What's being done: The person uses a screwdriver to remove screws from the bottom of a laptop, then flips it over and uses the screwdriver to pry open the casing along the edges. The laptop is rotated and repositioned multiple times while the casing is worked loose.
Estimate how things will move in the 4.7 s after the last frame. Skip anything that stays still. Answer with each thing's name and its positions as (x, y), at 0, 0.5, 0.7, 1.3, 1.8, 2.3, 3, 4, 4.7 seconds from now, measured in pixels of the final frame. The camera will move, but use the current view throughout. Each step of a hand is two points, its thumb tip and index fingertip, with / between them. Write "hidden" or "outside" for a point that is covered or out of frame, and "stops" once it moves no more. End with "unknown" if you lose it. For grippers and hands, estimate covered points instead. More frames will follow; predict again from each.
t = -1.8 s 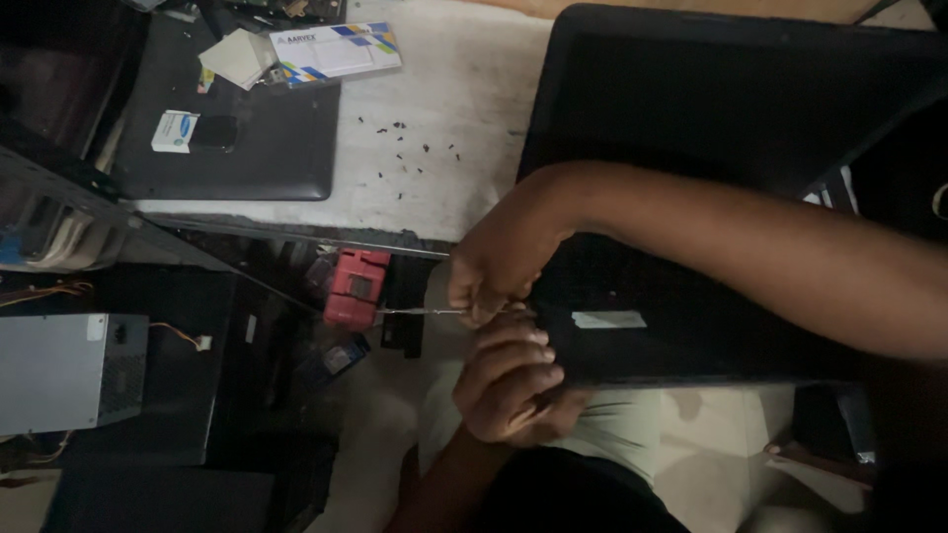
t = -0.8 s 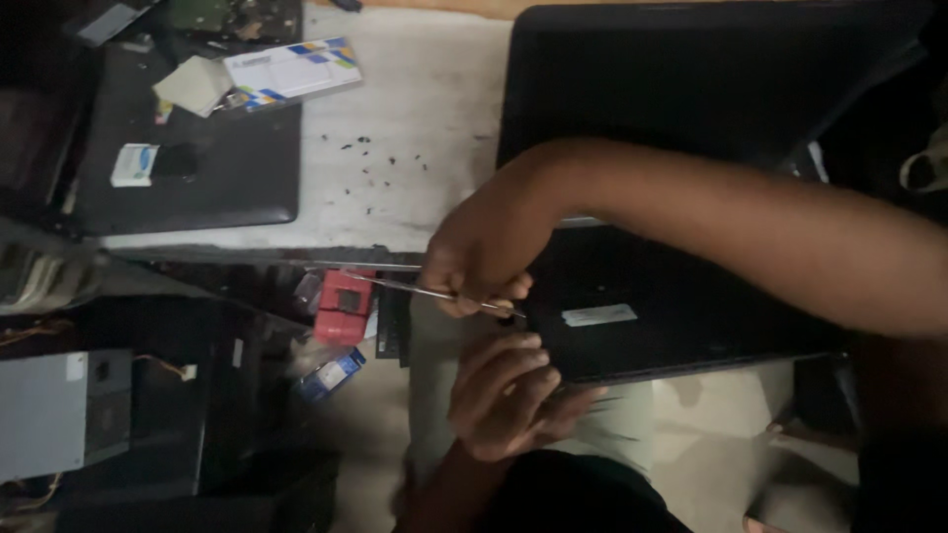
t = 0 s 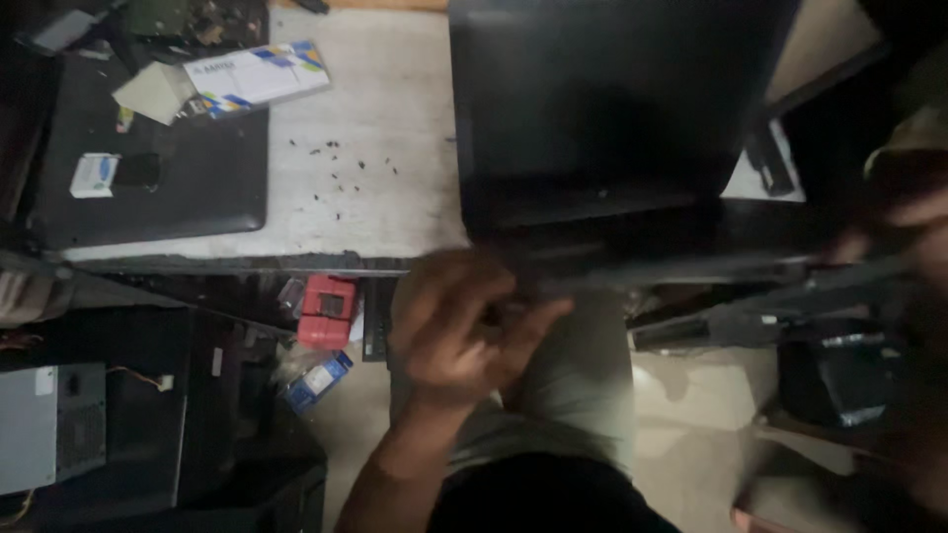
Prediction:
black HP laptop: (637, 200) (687, 125) (676, 106) (632, 108) (628, 112) (618, 109) (614, 116) (604, 110) (602, 113)
thin metal pry tool: (715, 214) (880, 168) (845, 141) (839, 136) (821, 148) (877, 181) (649, 17) outside outside
long black rubber foot strip: hidden (716, 91) (697, 55) (651, 39) (646, 37) (649, 33) (687, 27) (708, 21) (784, 12)
left hand: (559, 304)/(506, 280) (516, 104)/(471, 64) (498, 65)/(465, 27) (461, 46)/outside (474, 67)/outside (475, 45)/outside (486, 52)/outside (483, 56)/outside (489, 71)/outside
right hand: (854, 228)/(826, 209) (851, 170)/(835, 175) (811, 156)/(798, 166) (802, 164)/(787, 176) (798, 162)/(780, 168) (838, 166)/(825, 159) (566, 29)/(562, 19) (536, 4)/outside (512, 10)/(504, 2)

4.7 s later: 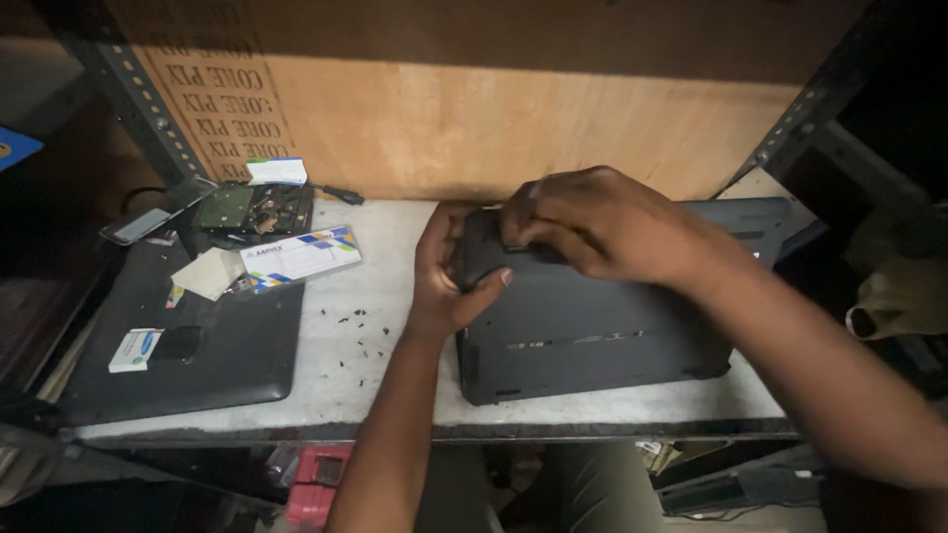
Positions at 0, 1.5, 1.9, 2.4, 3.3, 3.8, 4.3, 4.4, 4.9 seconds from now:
thin metal pry tool: (529, 207) (563, 170) (619, 148) (556, 168) (611, 305) (611, 362) (596, 375) (636, 367) (567, 185)
long black rubber foot strip: (741, 237) (610, 253) (619, 246) (617, 249) (629, 249) (636, 248) (642, 250) (643, 250) (614, 254)
left hand: (508, 271)/(482, 209) (510, 274)/(484, 209) (502, 268)/(478, 219) (491, 256)/(481, 214) (510, 274)/(483, 219) stops
right hand: (532, 239)/(526, 234) (565, 229)/(557, 227) (591, 207)/(590, 207) (535, 217)/(542, 217) (564, 284)/(561, 281) (549, 284)/(543, 289) (553, 308)/(565, 319) (558, 293)/(567, 303) (581, 221)/(571, 200)

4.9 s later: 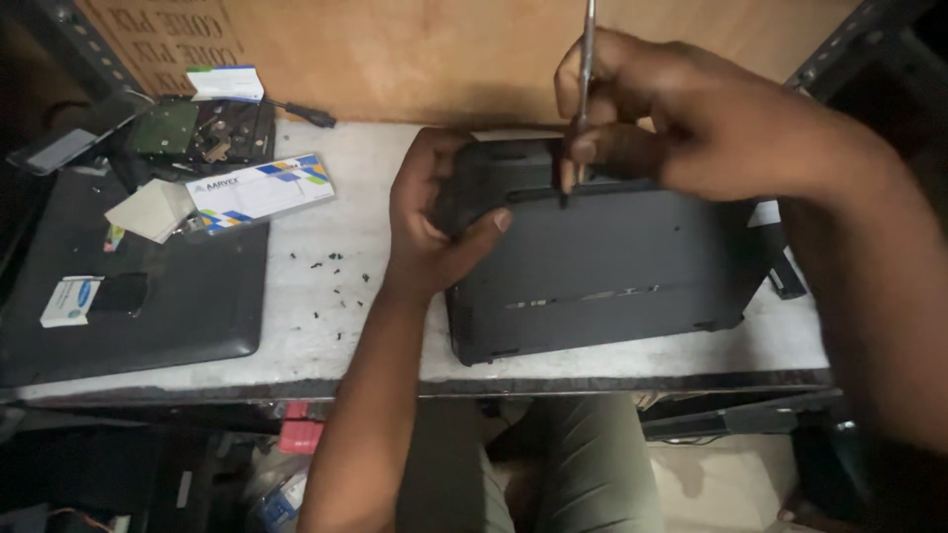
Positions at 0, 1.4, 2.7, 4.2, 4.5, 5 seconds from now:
black HP laptop: (615, 252) (623, 245) (618, 248) (642, 245) stops
thin metal pry tool: (584, 96) (828, 234) (823, 236) (817, 234) (813, 237) (819, 241)
long black rubber foot strip: (637, 190) (668, 184) (688, 191) (690, 182) (693, 183) (654, 183)
left hand: (508, 212)/(474, 143) (597, 258)/(607, 248) (771, 290)/(780, 265) (515, 198)/(517, 188) (512, 201)/(518, 182) (503, 194)/(462, 143)
right hand: (597, 146)/(589, 118) (782, 237)/(778, 258) (784, 243)/(772, 249) (776, 239)/(765, 260) (772, 240)/(764, 251) (777, 241)/(769, 262)

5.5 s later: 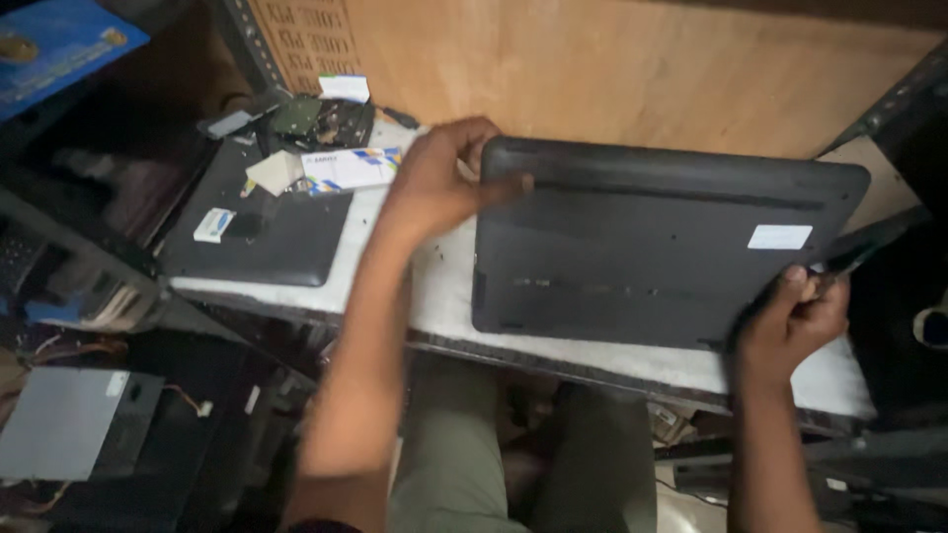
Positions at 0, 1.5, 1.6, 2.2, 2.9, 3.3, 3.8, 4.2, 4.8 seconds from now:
black HP laptop: (649, 244) (636, 249) (627, 246) (631, 241) (648, 238) (645, 237) (640, 241) (616, 245) (604, 240)
thin metal pry tool: (837, 274) (827, 265) (848, 269) (822, 271) (857, 290) (855, 277) (851, 280) (883, 300) (851, 285)
long black rubber foot strip: (674, 194) (654, 185) (644, 187) (642, 188) (664, 183) (660, 179) (657, 184) (635, 185) (623, 183)
left hand: (524, 187)/(504, 155) (545, 189)/(560, 139) (514, 187)/(520, 139) (467, 235)/(454, 186) (469, 286)/(476, 275) (468, 283)/(475, 275) (466, 286)/(471, 274) (456, 286)/(459, 277) (451, 286)/(453, 281)
right hand: (798, 269)/(792, 289) (784, 261)/(788, 277) (802, 259)/(804, 278) (797, 269)/(792, 282) (802, 281)/(812, 291) (802, 269)/(807, 309) (800, 272)/(812, 303) (820, 295)/(836, 307) (832, 294)/(827, 309)

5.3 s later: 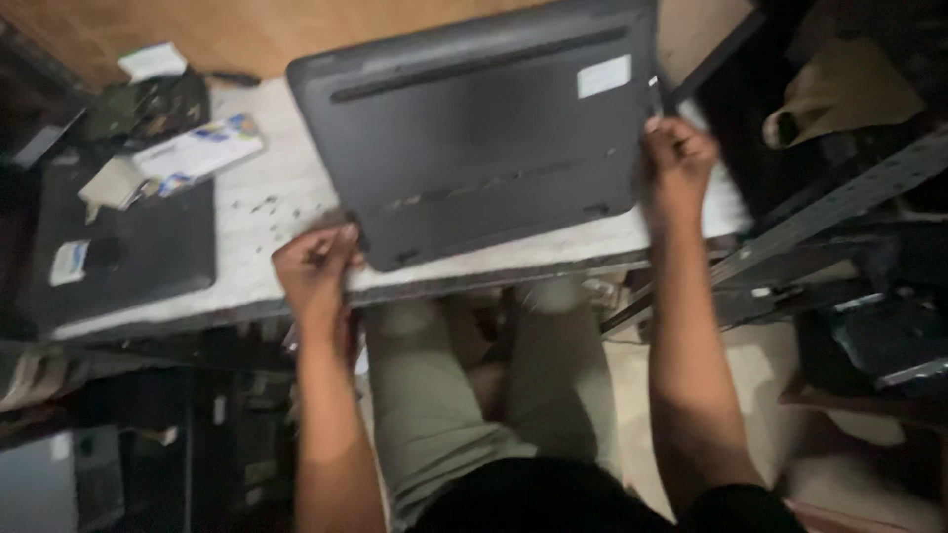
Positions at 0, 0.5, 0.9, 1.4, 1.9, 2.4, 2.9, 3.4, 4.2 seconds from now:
black HP laptop: (486, 133) (468, 126) (462, 122) (459, 126) (497, 118) (491, 134) (502, 129) (527, 138) (574, 197)
thin metal pry tool: (658, 116) (646, 121) (671, 102) (690, 94) (687, 104) (708, 107) (669, 109) (678, 52) (639, 201)
long black rubber foot strip: (478, 64) (465, 51) (452, 58) (448, 58) (528, 41) (471, 60) (458, 64) (492, 73) hidden
left hand: (352, 232)/(351, 233) (330, 206)/(331, 210) (322, 205)/(320, 201) (305, 167)/(303, 157) (541, 92)/outside (624, 108)/outside (641, 47)/outside (678, 52)/(674, 20) (627, 291)/(628, 256)
right hand: (650, 122)/(647, 144) (635, 130)/(631, 140) (668, 118)/(645, 121) (678, 111)/(657, 99) (665, 114)/(663, 94) (664, 116)/(655, 115) (638, 106)/(632, 107) (662, 51)/(649, 59) (625, 221)/(616, 210)

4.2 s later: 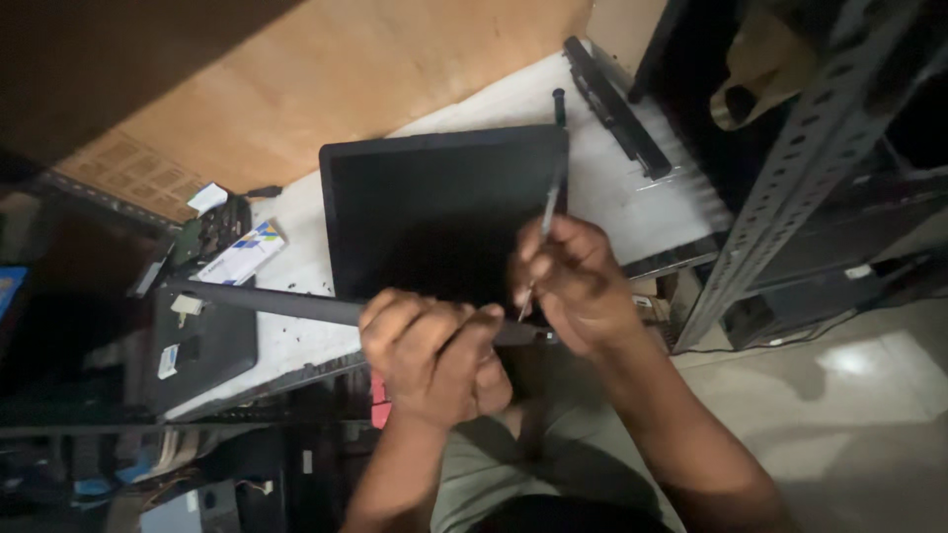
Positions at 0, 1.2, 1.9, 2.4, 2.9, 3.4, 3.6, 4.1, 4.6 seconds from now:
black HP laptop: (422, 266) (418, 217) (401, 290) (404, 287) (404, 283) (411, 280) stops
thin metal pry tool: (544, 237) (477, 134) (530, 274) (627, 360) (529, 280) (526, 280) (534, 287) (536, 286) (546, 280)
left hand: (498, 345)/(500, 308) (473, 259)/(460, 208) (490, 427)/(477, 439) (496, 426)/(479, 431) (494, 428)/(483, 432) (486, 435)/(473, 441) (491, 434)/(472, 436) (492, 445)/(468, 441) (488, 444)/(462, 433)
right hand: (529, 262)/(526, 249) (483, 166)/(475, 166) (506, 364)/(511, 350) (564, 376)/(566, 358) (521, 337)/(524, 336) (515, 327)/(522, 329) (523, 329)/(527, 330) (522, 320)/(526, 322) (530, 302)/(534, 302)

